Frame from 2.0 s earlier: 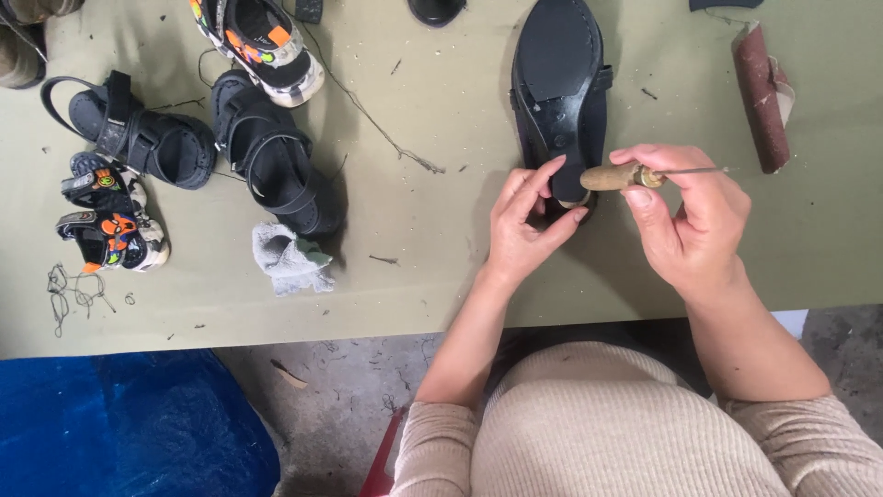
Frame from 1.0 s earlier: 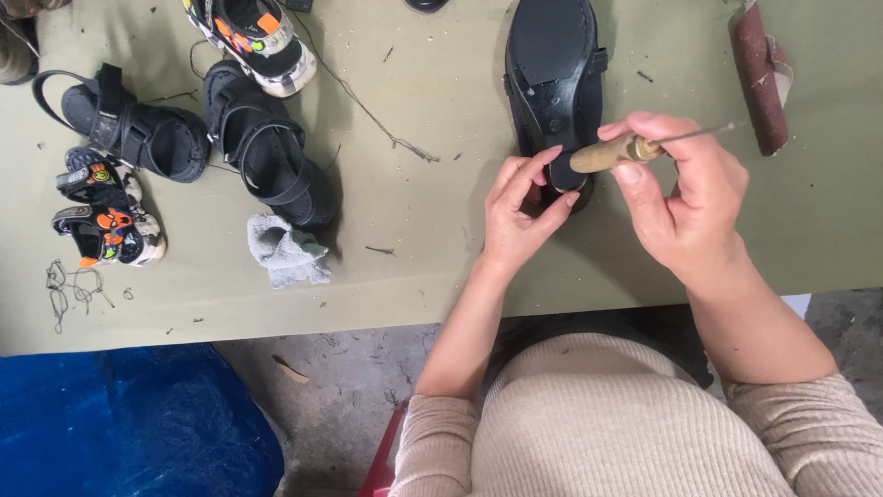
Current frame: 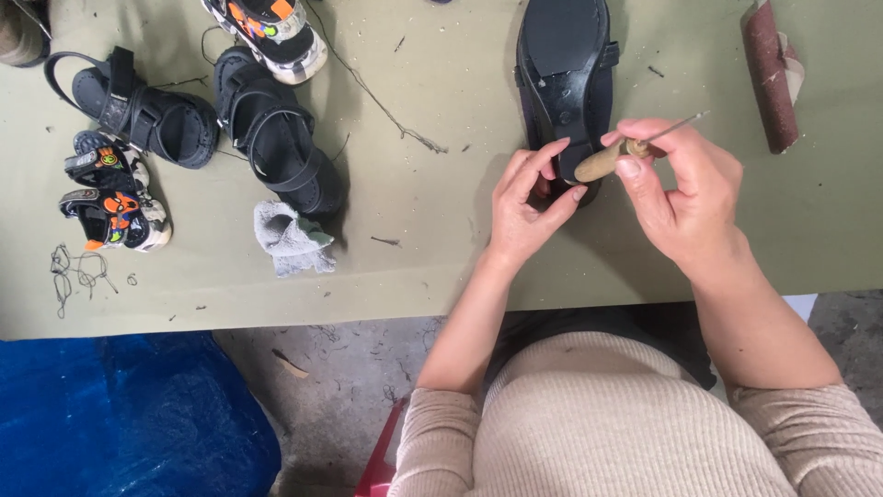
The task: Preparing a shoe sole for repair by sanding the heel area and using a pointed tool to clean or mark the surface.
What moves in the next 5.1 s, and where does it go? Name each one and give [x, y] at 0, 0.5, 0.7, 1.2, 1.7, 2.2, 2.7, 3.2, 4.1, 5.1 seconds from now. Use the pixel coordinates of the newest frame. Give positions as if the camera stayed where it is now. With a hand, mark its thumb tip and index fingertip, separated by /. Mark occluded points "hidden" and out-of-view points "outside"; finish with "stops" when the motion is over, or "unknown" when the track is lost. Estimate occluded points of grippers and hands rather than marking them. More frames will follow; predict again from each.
wooden-handled awl: [626, 150] [637, 148] [595, 162] [628, 153] [644, 158] [641, 162] [640, 163] [617, 148] [625, 163] [637, 150]
right hand: [626, 159]/[627, 136] [631, 160]/[640, 131] [593, 164]/[592, 141] [621, 160]/[620, 136] [639, 164]/[641, 139] [635, 169]/[635, 142] [627, 166]/[629, 136] [606, 155]/[607, 127] [614, 171]/[618, 142] [626, 161]/[635, 125]

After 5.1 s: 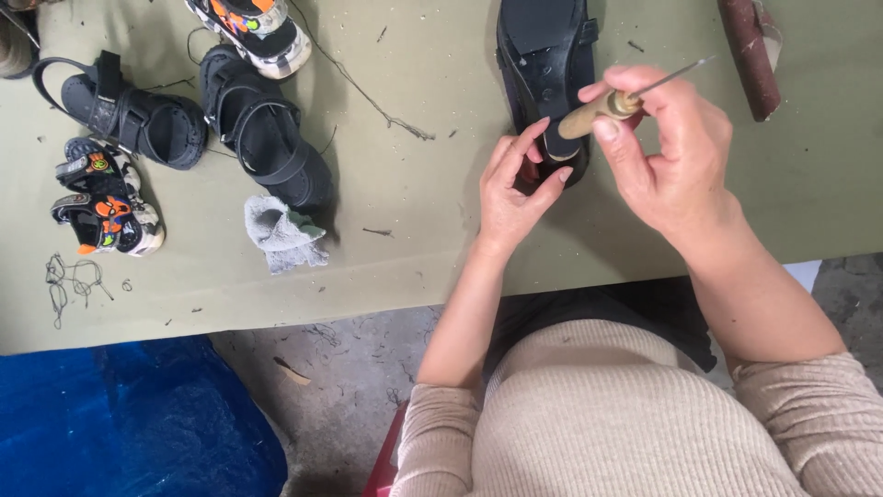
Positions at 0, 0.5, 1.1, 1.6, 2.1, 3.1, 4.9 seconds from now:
wooden-handled awl: [615, 106] [597, 103] [665, 72] [644, 17] [550, 10] outside outside
left hand: [566, 168]/[547, 125] [566, 170]/[546, 124] [567, 167]/[546, 124] [537, 143]/[520, 102] [479, 102]/[474, 72] [484, 105]/[474, 74] [541, 49]/[496, 3]
right hand: [604, 118]/[612, 82] [592, 115]/[594, 78] [647, 86]/[676, 30] [637, 20]/outside [544, 12]/outside outside outside

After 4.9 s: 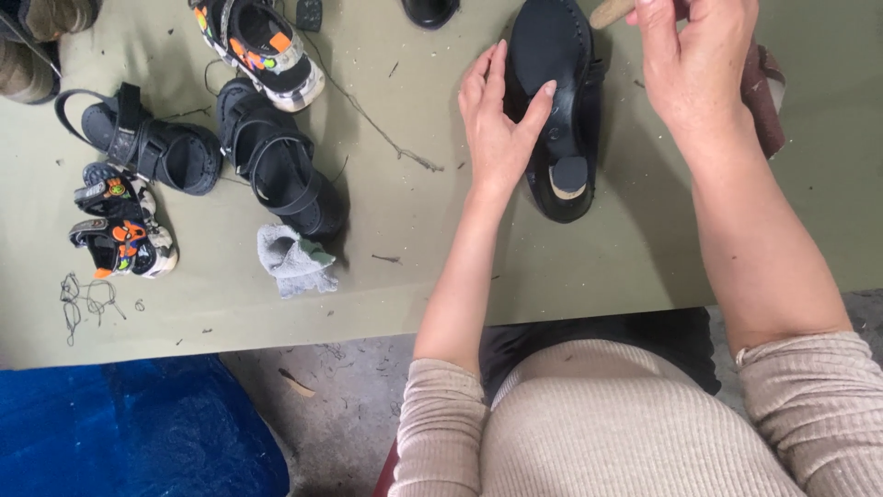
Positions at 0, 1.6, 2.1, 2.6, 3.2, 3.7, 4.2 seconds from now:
wooden-handled awl: [615, 8] hidden hidden [584, 8] [557, 63] [527, 85] [603, 73]
black heeled shoe: [555, 105] [552, 101] [551, 101] [551, 102] [542, 111] [529, 116] [547, 108]
left hand: [547, 91]/[504, 46] [558, 106]/[537, 71] [558, 109]/[537, 71] [556, 113]/[534, 75] [553, 114]/[514, 71] stops

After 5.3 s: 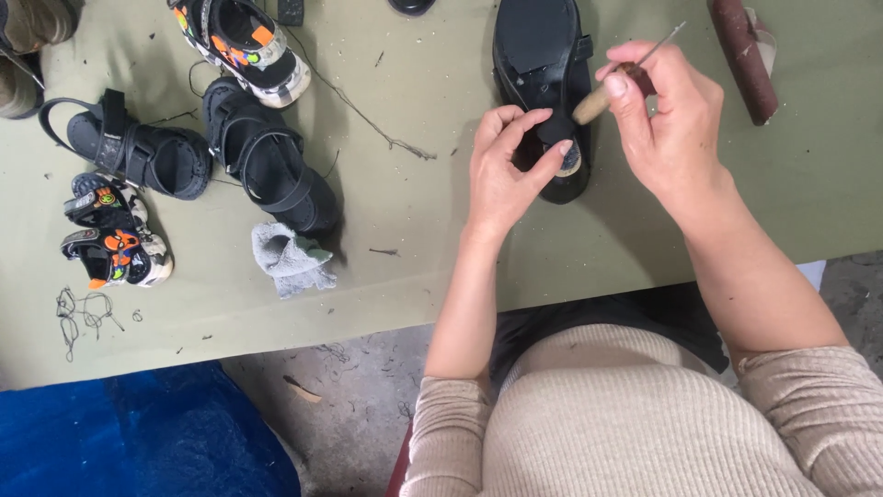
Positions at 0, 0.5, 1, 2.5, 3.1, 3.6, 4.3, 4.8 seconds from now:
wooden-handled awl: [614, 87] [636, 106] [622, 118] [620, 120] [615, 140] [615, 135] [586, 151] [584, 154]
black rubber heel cap: [555, 131] [565, 150] [568, 159] stops
left hand: [563, 147]/[551, 116] [570, 170]/[562, 135] [568, 174]/[566, 138] [558, 178]/[554, 135] [560, 178]/[550, 140] [563, 177]/[544, 139] [573, 182]/[545, 142] [573, 185]/[546, 146]
right hand: [617, 74]/[616, 59] [640, 100]/[630, 88] [629, 115]/[617, 97] [628, 115]/[617, 97] [619, 134]/[602, 125] [624, 134]/[608, 120] [572, 153]/[569, 130] [571, 164]/[585, 118]

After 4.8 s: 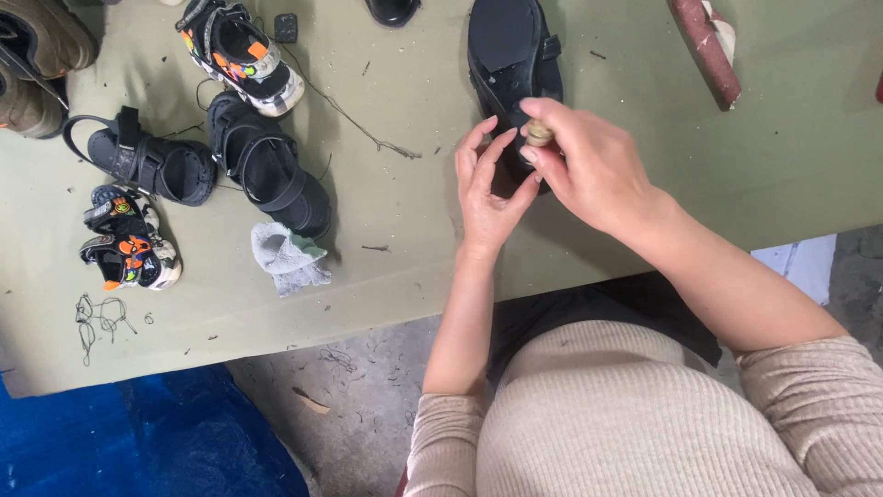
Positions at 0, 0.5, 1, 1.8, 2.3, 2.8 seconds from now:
wooden-handled awl: [538, 134] [540, 137] [570, 108] [550, 113] [561, 94] [505, 41]
left hand: [542, 170]/[512, 133] [544, 170]/[513, 133] [543, 169]/[514, 134] [544, 168]/[512, 128] [543, 167]/[510, 128] [543, 166]/[530, 149]
right hand: [529, 145]/[535, 100] [527, 148]/[531, 103] [552, 126]/[563, 83] [543, 125]/[548, 85] [548, 104]/[559, 67] [503, 41]/[496, 29]

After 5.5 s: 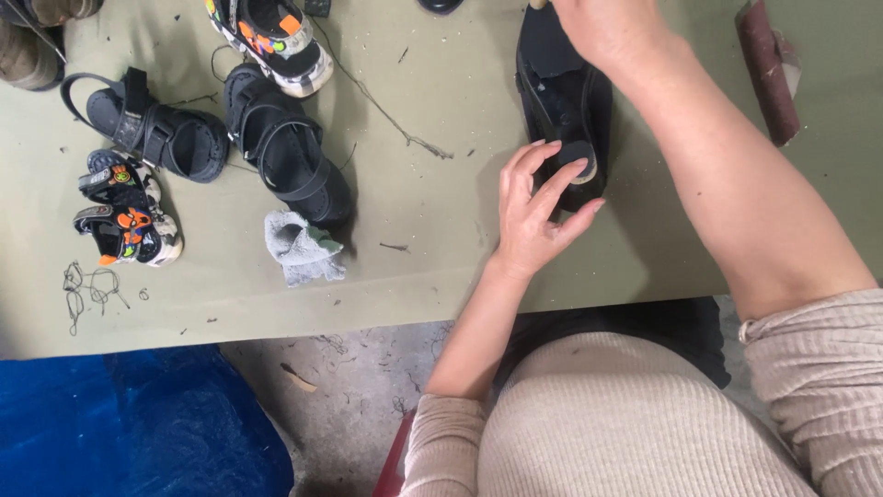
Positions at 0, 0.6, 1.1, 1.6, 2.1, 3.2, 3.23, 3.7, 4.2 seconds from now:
wooden-handled awl: [539, 3] [565, 12] [599, 23] [604, 52] [626, 74] [693, 131] [691, 132] [621, 143] [626, 141]
left hand: [601, 195]/[583, 161] [602, 196]/[584, 163] [601, 195]/[583, 165] [600, 196]/[582, 166] [599, 196]/[577, 165] [591, 179]/[583, 143] [591, 179]/[585, 144] [594, 178]/[577, 149] [595, 180]/[570, 143]

